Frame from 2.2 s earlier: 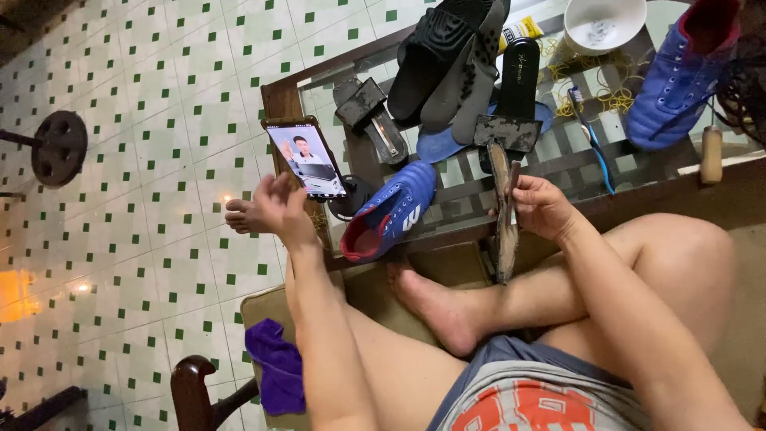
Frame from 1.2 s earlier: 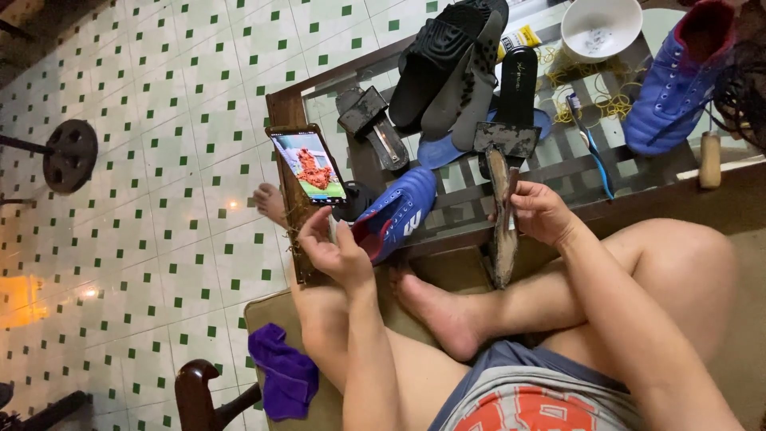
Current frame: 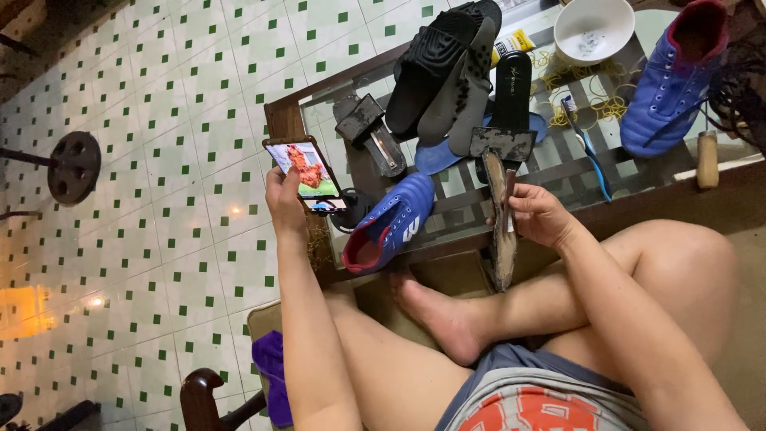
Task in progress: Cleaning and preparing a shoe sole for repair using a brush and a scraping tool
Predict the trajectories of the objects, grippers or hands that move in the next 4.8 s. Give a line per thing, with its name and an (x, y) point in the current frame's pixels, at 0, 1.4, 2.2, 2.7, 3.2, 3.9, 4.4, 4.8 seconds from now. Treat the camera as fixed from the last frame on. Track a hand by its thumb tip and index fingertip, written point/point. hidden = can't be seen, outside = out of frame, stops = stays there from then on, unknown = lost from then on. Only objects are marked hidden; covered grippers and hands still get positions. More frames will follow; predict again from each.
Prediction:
black sandal sole with tan underside: (502, 223) (498, 228) (474, 289) (487, 297) (477, 290) stops
small reddish-brown sandpaper piece: (509, 198) (507, 204) (481, 303) (501, 261) (489, 290) (477, 332) (484, 328) (488, 315)
left hand: (297, 168)/(297, 164) (438, 258)/(423, 234) (430, 292)/(502, 308) (437, 301)/(514, 331) (424, 295)/(496, 292) (427, 295)/(500, 298) (429, 296)/(502, 312) (431, 300)/(503, 300)
right hand: (507, 199)/(505, 201) (507, 205)/(503, 199) (494, 305)/(485, 289) (513, 257)/(501, 248) (495, 286)/(488, 278) (484, 334)/(473, 319) (476, 334)/(475, 323) (482, 323)/(481, 311)

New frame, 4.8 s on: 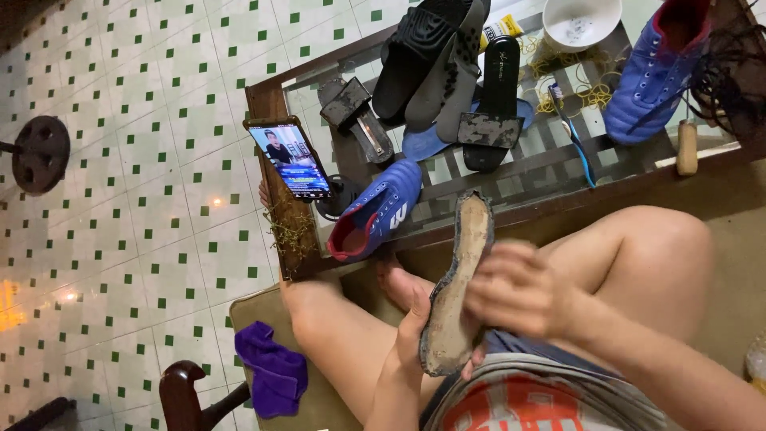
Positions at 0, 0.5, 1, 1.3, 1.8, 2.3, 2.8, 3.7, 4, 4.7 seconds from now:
small reddish-brown sandpaper piece: (472, 304) (481, 257) (480, 268) (485, 240) (495, 236) (480, 263) (488, 239) (481, 261) (470, 296) (474, 252)
left hand: (414, 289)/(485, 289) (409, 290)/(491, 314) (402, 291)/(482, 297) (398, 291)/(483, 326) (395, 287)/(474, 288) (395, 289)/(471, 295) (400, 305)/(474, 314) (406, 306)/(481, 333) (408, 308)/(475, 299) (406, 303)/(485, 332)
right hand: (465, 312)/(464, 300) (491, 253)/(476, 250) (474, 285)/(470, 287) (490, 226)/(483, 227) (477, 257)/(483, 248) (474, 294)/(465, 289) (485, 232)/(483, 240) (492, 244)/(480, 244) (471, 287)/(466, 287) (479, 236)/(470, 238)

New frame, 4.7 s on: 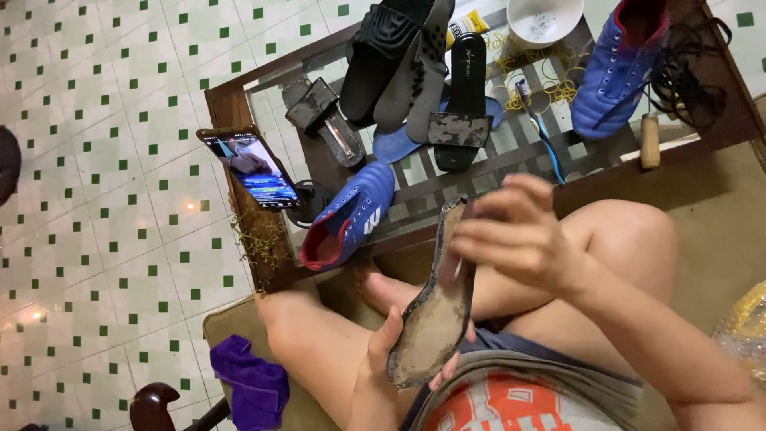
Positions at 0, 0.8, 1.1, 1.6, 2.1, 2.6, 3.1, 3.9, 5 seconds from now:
black sandal sole with tan underside: (440, 295) (440, 287) (437, 286) (436, 283) (432, 281) (428, 271) (428, 264) (433, 268) (440, 262)
small reddish-brown sandpaper piece: (454, 254) (458, 285) (455, 263) (451, 243) (444, 290) (452, 260) (437, 292) (435, 266) (435, 259)
left hand: (389, 308)/(469, 331) (389, 301)/(459, 295) (388, 299)/(458, 288) (386, 296)/(461, 311) (387, 294)/(456, 279) (395, 298)/(443, 267) (420, 271)/(441, 250) (420, 271)/(444, 256) (433, 266)/(449, 255)
right hand: (458, 237)/(449, 239) (461, 271)/(454, 275) (462, 255)/(452, 248) (460, 220)/(454, 224) (449, 283)/(441, 280) (467, 243)/(456, 241) (440, 298)/(431, 288) (450, 253)/(442, 252) (454, 239)/(439, 246)

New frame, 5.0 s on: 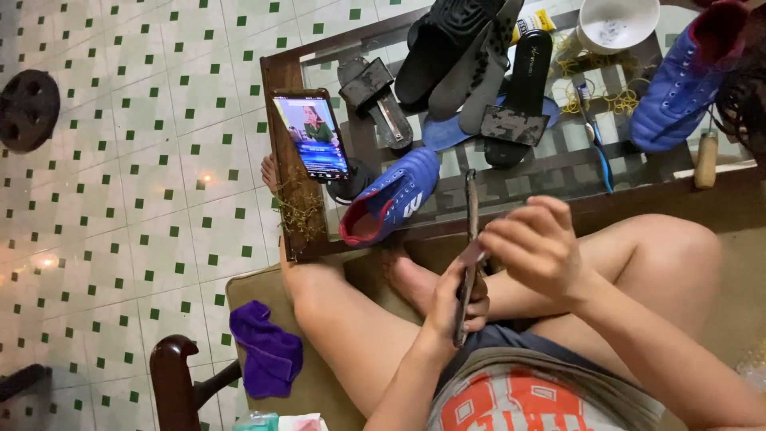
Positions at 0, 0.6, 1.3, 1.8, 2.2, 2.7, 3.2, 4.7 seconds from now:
black sandal sole with tan underside: (469, 259) (466, 261) (470, 244) (489, 233) (514, 196) (515, 185) (507, 192) (603, 179)
small reddish-brown sandpaper piece: (474, 251) (502, 208) (503, 251) (492, 237) (522, 183) (519, 177) (510, 181) (615, 187)
left hand: (461, 261)/(478, 253) (459, 262)/(479, 256) (462, 252)/(464, 239) (464, 255)/(453, 230) (315, 209)/(277, 200) (325, 210)/(311, 207) (461, 326)/(470, 317) (615, 384)/(659, 366)
right hand: (497, 234)/(480, 239) (516, 207)/(508, 210) (511, 253)/(503, 256) (498, 242)/(497, 243) (528, 187)/(536, 189) (526, 182)/(526, 182) (519, 189)/(512, 189) (628, 186)/(619, 178)

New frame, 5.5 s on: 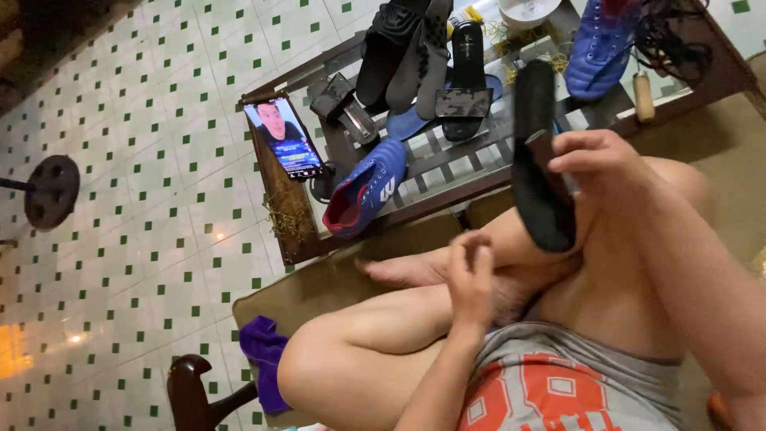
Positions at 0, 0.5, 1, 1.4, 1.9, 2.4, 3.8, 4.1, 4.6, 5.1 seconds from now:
black sandal sole with tan underside: (539, 158) (429, 181) (439, 172) (446, 185) (439, 202) (429, 181) (422, 166) (429, 171) (441, 188) (436, 188)
small reddish-brown sandpaper piece: (546, 160) (432, 170) (445, 138) (448, 114) (423, 163) (422, 172) (425, 150) (419, 144) (447, 105) (433, 129)
left hand: (485, 253)/(487, 239) (393, 157)/(436, 135) (419, 144)/(452, 140) (439, 147)/(463, 140) (425, 172)/(440, 159) (422, 153)/(443, 138) (396, 159)/(411, 137) (407, 155)/(439, 143) (421, 162)/(442, 147) (426, 162)/(448, 145)
right hand: (560, 166)/(553, 155) (439, 174)/(441, 180) (453, 121)/(444, 127) (451, 136)/(456, 108) (427, 150)/(424, 155) (426, 155)/(421, 153) (435, 132)/(434, 150) (424, 142)/(415, 145) (444, 94)/(453, 100) (428, 122)/(441, 126)

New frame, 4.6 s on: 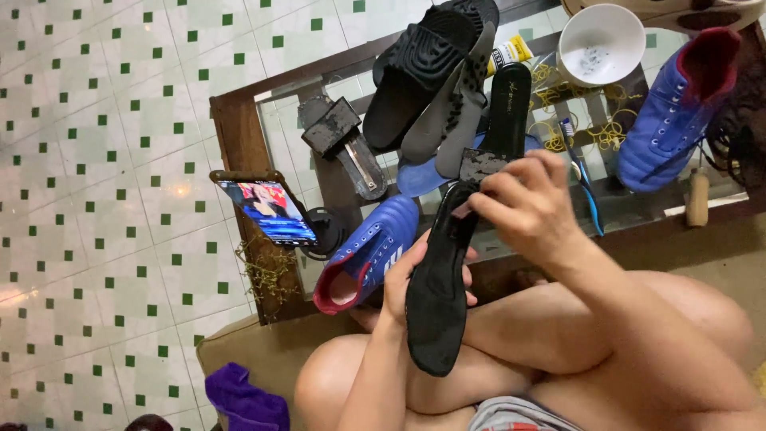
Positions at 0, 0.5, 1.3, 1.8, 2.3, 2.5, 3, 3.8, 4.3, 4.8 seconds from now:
black sandal sole with tan underside: (440, 278) (436, 281) (428, 265) (429, 266) (433, 268) (434, 270) (434, 283) (418, 288) (415, 295) (414, 294)
small reddish-brown sandpaper piece: (467, 206) (447, 246) (472, 195) (452, 218) (435, 252) (466, 194) (478, 213) (456, 218) (442, 263) (453, 231)
left hand: (419, 241)/(446, 222) (426, 247)/(454, 223) (412, 230)/(434, 211) (420, 234)/(428, 211) (428, 236)/(432, 205) (430, 242)/(426, 212) (426, 251)/(440, 239) (399, 217)/(451, 238) (411, 223)/(446, 240) (406, 228)/(448, 250)
right hand: (466, 192)/(476, 198) (442, 239)/(458, 240) (480, 183)/(478, 192) (472, 199)/(460, 207) (458, 236)/(444, 246) (479, 180)/(473, 192) (482, 220)/(478, 225) (470, 204)/(460, 214) (424, 264)/(442, 250) (461, 218)/(457, 217)

